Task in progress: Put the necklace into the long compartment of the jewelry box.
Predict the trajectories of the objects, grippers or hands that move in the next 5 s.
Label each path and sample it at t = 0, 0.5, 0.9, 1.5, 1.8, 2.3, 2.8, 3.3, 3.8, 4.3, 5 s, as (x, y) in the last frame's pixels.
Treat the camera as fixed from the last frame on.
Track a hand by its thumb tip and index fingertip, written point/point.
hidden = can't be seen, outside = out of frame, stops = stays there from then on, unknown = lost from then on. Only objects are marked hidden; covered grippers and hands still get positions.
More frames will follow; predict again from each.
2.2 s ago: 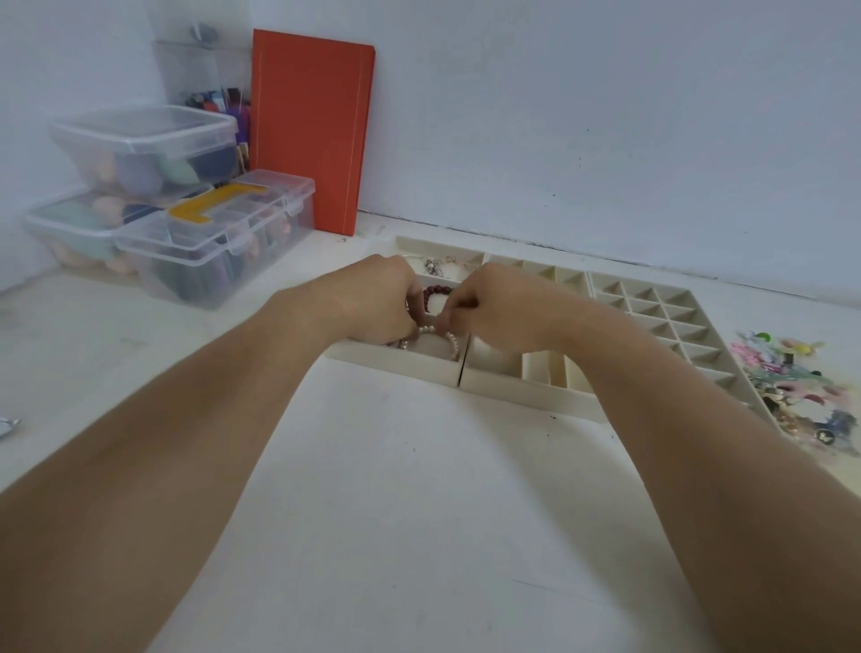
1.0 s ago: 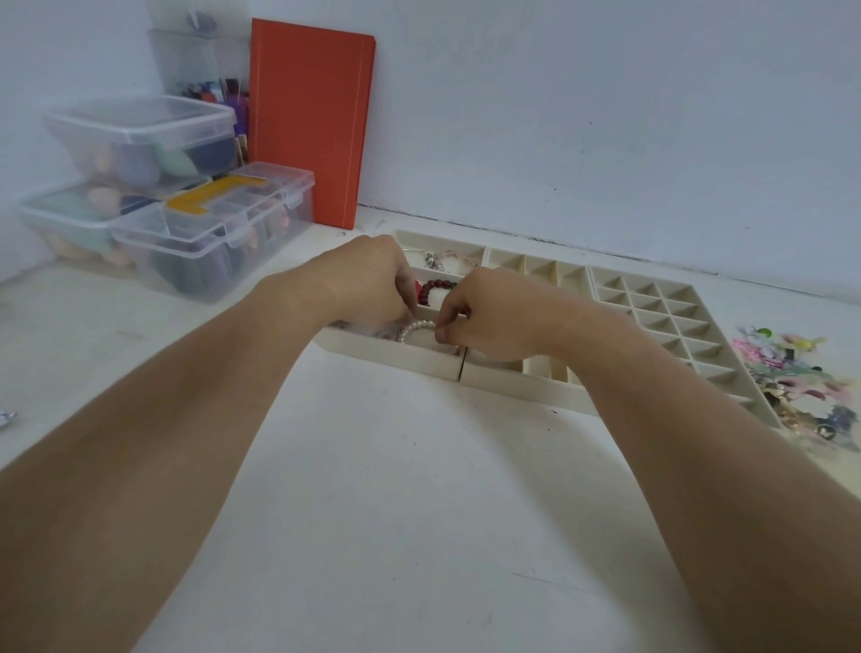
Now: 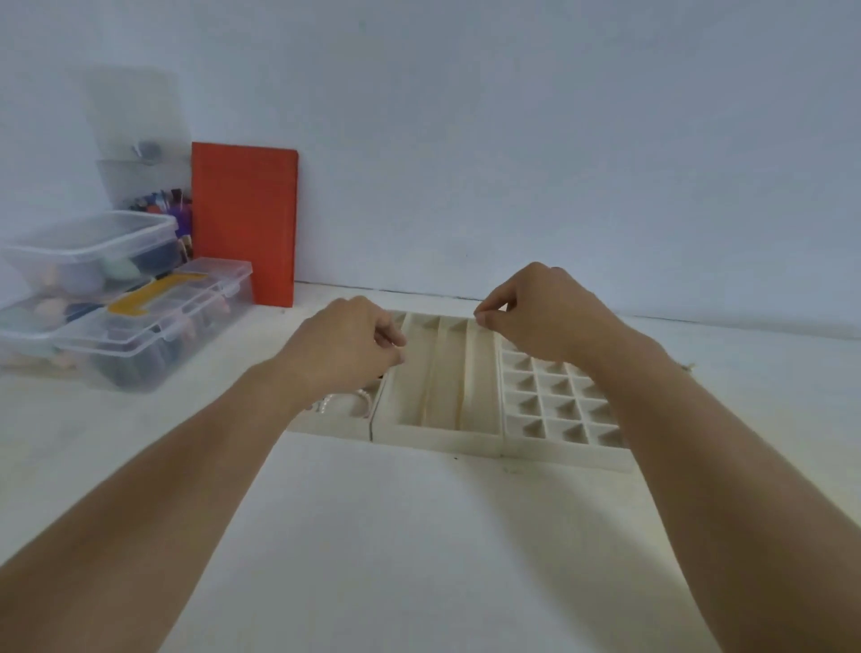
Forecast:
thin silver chain necklace: hidden hidden (709, 434) (749, 446) (773, 465) (767, 462) (786, 440) (817, 393) (831, 359) (766, 327) (642, 302)
left hand: (405, 354)/(406, 350) (663, 386)/(669, 383) (702, 418)/(706, 409) (694, 425)/(702, 418) (693, 427)/(702, 416) (709, 428)/(714, 419) (800, 430)/(786, 432) (804, 366)/(801, 389) (779, 393)/(769, 415) (722, 300)/(717, 319) (643, 215)/(626, 223)
right hand: (482, 311)/(475, 321) (703, 378)/(701, 382) (720, 438)/(708, 421) (804, 441)/(793, 447) (786, 448)/(781, 441) (761, 436)/(768, 435) (796, 398)/(780, 385) (848, 314)/outside outside (850, 349)/(857, 339) (664, 395)/(655, 389)

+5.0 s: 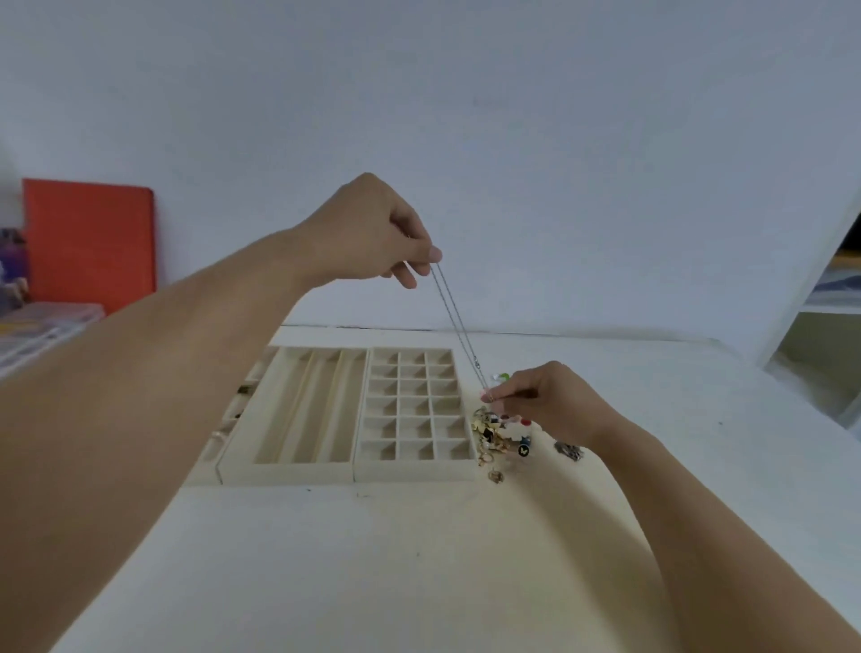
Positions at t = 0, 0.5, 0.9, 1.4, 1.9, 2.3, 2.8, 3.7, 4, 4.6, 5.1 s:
thin silver chain necklace: (460, 327) (360, 339) (290, 362) (268, 396) (265, 402) (262, 395) (222, 399) (223, 424) (223, 424) hidden hidden
left hand: (438, 256)/(427, 263) (296, 359)/(287, 371) (265, 430)/(262, 433) (244, 451)/(238, 467) (247, 455)/(238, 473) (235, 455)/(232, 474) (247, 456)/(233, 468) (248, 445)/(233, 457) (293, 386)/(286, 396) (534, 418)/(536, 425) (574, 455)/(575, 452)
right hand: (495, 406)/(487, 402) (445, 317)/(442, 325) (327, 308)/(334, 312) (304, 345)/(304, 345) (305, 356)/(299, 355) (304, 357)/(300, 357) (318, 342)/(319, 343) (317, 334)/(322, 333) (368, 327)/(371, 329) (541, 388)/(543, 392) (577, 395)/(576, 398)

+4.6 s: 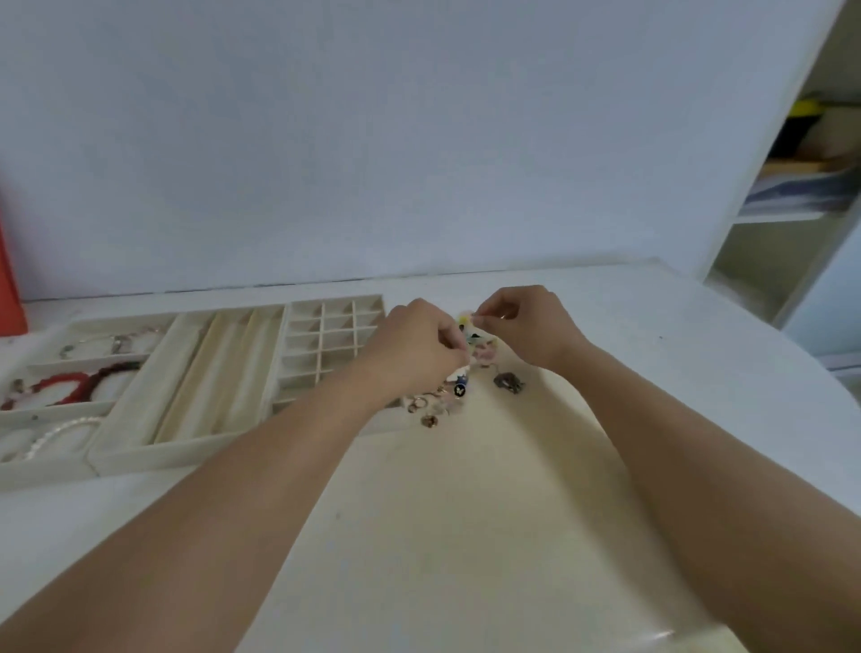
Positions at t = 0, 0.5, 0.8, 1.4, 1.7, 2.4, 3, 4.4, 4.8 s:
silver necklace with pendant: (509, 382) (525, 385) (514, 362) (523, 355) (526, 364) (521, 335) (564, 302) (525, 331) (530, 345)
silver link chain necklace: hidden hidden (514, 376) (523, 371) (517, 380) (508, 380) (513, 375) (474, 350) (501, 325)
left hand: (468, 354)/(470, 360) (515, 388)/(516, 385) (517, 327)/(515, 329) (501, 315)/(508, 303) (484, 326)/(506, 320) (530, 342)/(529, 334) (541, 341)/(536, 348) (485, 288)/(508, 272) (472, 277)/(494, 267)
right hand: (478, 323)/(480, 326) (516, 326)/(516, 329) (521, 331)/(514, 330) (522, 350)/(518, 354) (534, 374)/(519, 361) (539, 300)/(533, 270) (619, 278)/(613, 241) (541, 368)/(540, 364) (556, 378)/(558, 372)

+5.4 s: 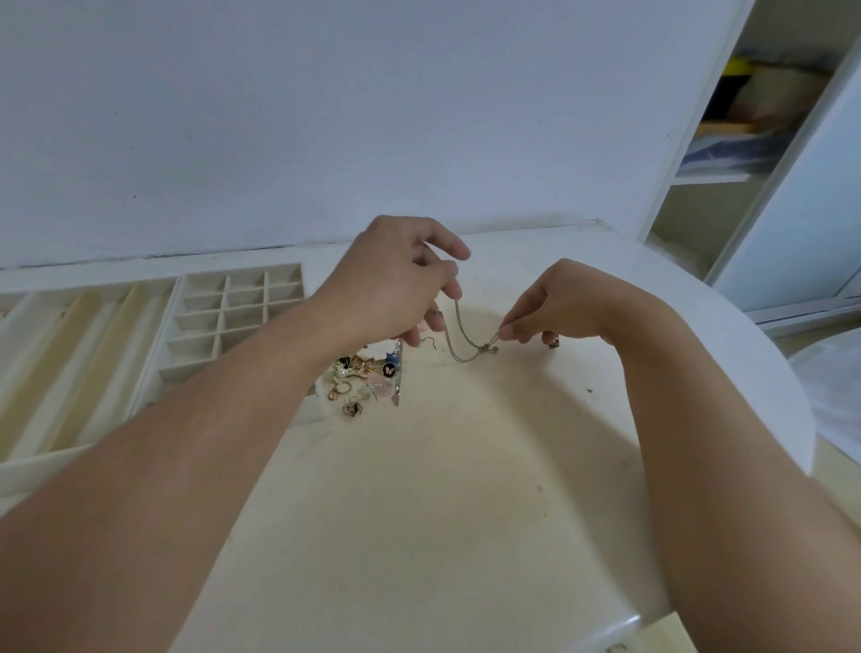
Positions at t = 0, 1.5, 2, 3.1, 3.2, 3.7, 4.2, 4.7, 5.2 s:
silver necklace with pendant: (482, 349) (524, 295) (478, 311) (477, 313) (477, 314) (462, 318) (441, 327) (486, 287) (446, 163)
silver link chain necklace: (401, 361) (488, 399) (464, 440) stops
left hand: (447, 264)/(465, 260) (463, 455)/(505, 409) (470, 268)/(454, 255) (448, 297)/(446, 295) (442, 299)/(438, 296) (412, 291)/(414, 279) (437, 254)/(443, 239) (453, 257)/(467, 247) (463, 221)/(460, 230)
right hand: (500, 334)/(503, 333) (546, 211)/(541, 214) (473, 236)/(471, 246) (468, 252)/(469, 263) (470, 257)/(471, 268) (467, 293)/(466, 304) (437, 294)/(436, 294) (474, 189)/(470, 197) outside

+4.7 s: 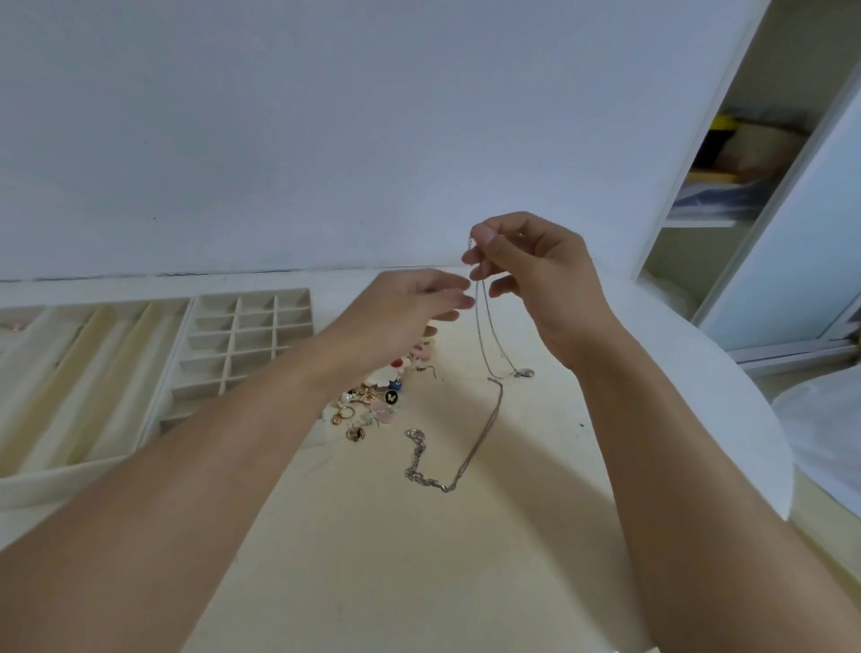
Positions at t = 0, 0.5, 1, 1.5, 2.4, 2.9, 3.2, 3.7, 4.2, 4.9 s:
silver necklace with pendant: (487, 323) (457, 211) (274, 202) (89, 274) (75, 350) (80, 370) (90, 373) (94, 373) (92, 372) (86, 371)
left hand: (458, 293)/(470, 284) (469, 264)/(466, 271) (231, 307)/(242, 312) outside (46, 442)/outside (54, 437)/(17, 448) (50, 439)/(10, 442) (46, 446)/(10, 449) (43, 446)/(11, 446) (19, 442)/outside
right hand: (480, 234)/(476, 241) (449, 33)/(444, 46) (344, 76)/(340, 76) (201, 204)/(206, 202) (104, 266)/(98, 263) (112, 306)/(106, 308) (136, 308)/(117, 315) (136, 304)/(118, 315) (126, 295)/(120, 298) (132, 312)/(127, 292)

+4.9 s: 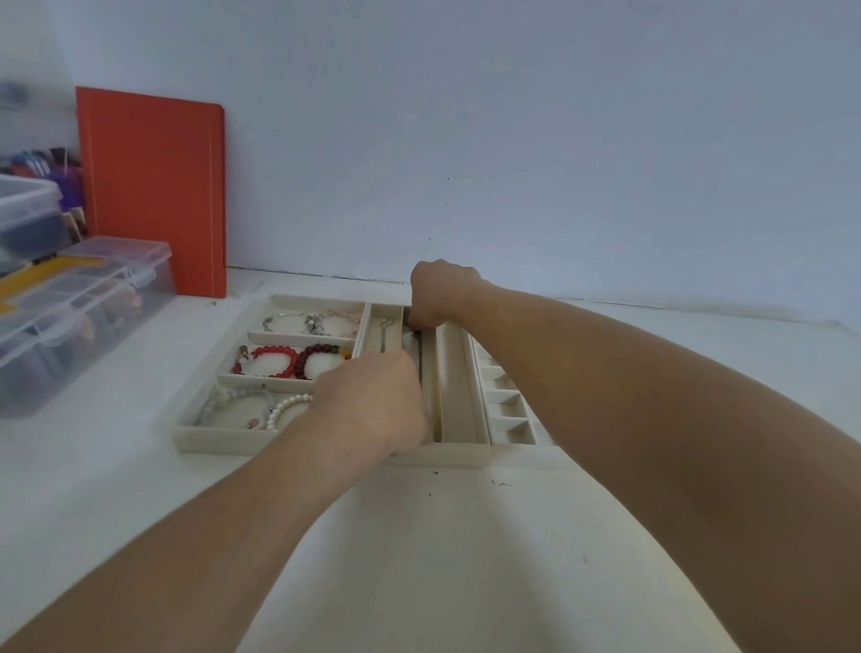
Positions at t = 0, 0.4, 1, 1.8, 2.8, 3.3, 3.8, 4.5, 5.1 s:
silver link chain necklace: (759, 532) (759, 532) (759, 532) (759, 532) (759, 532) (759, 532) (759, 532) (759, 532) (820, 490)
left hand: (401, 414)/(399, 407) (396, 412)/(399, 406) (413, 349)/(408, 359) (423, 395)/(386, 330) (410, 402)/(387, 343) (427, 416)/(391, 344) (527, 358)/(518, 311) (707, 481)/(705, 464) (771, 363)/(781, 363)
right hand: (423, 316)/(428, 301) (433, 308)/(432, 301) (533, 273)/(528, 275) (426, 310)/(423, 307) (432, 299)/(420, 298) (439, 284)/(450, 275) (611, 322)/(613, 323) (745, 397)/(747, 400) (750, 376)/(704, 410)

